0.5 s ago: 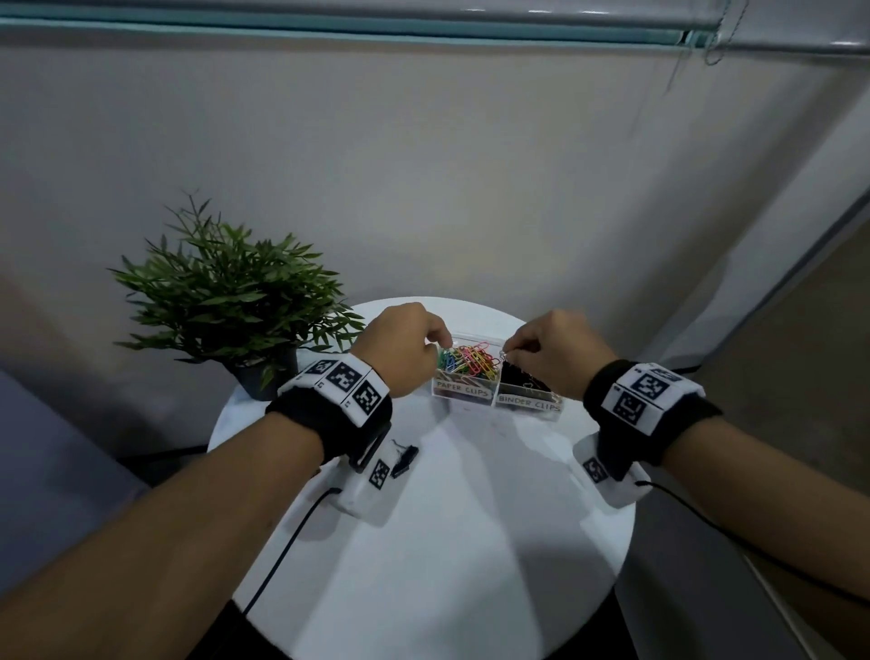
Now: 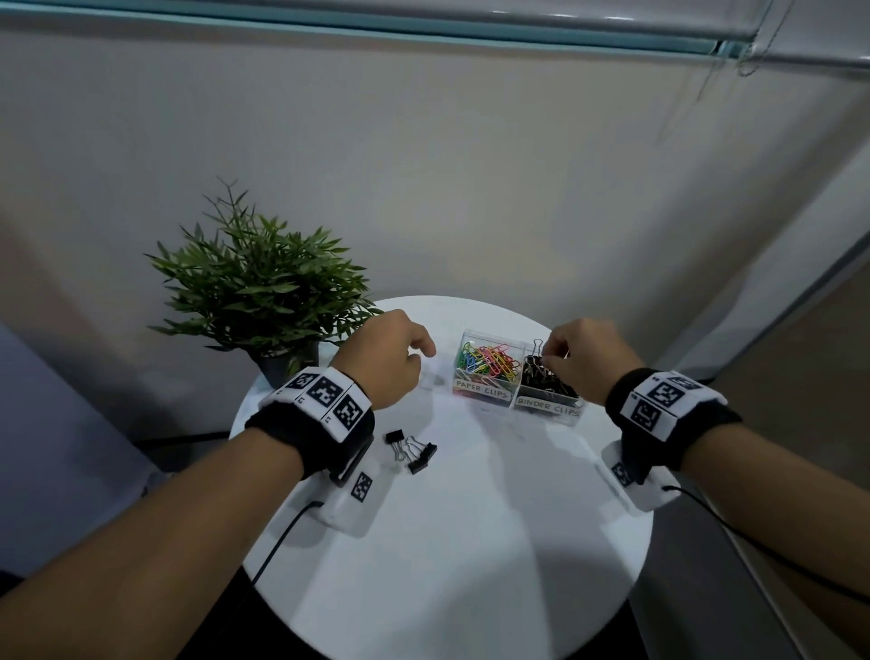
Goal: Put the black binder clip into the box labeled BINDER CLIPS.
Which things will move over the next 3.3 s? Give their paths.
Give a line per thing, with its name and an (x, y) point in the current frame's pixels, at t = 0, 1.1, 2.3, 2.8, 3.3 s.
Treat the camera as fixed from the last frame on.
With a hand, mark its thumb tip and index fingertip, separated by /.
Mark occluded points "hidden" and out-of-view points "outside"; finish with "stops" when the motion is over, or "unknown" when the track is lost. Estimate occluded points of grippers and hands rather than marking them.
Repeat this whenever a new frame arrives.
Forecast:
black binder clip: (426, 452) (436, 440) (436, 464) (547, 354) hidden
black binder clip: (396, 441) (396, 441) (397, 446) (409, 432) (557, 347)
left hand: (413, 351)/(433, 355) (325, 457)/(322, 472) (388, 438)/(400, 439) (398, 428)/(402, 428) (542, 345)/(554, 345)
right hand: (551, 358)/(548, 364) (440, 440)/(430, 443) (463, 462)/(448, 460) (553, 357)/(539, 357) (597, 411)/(592, 399)

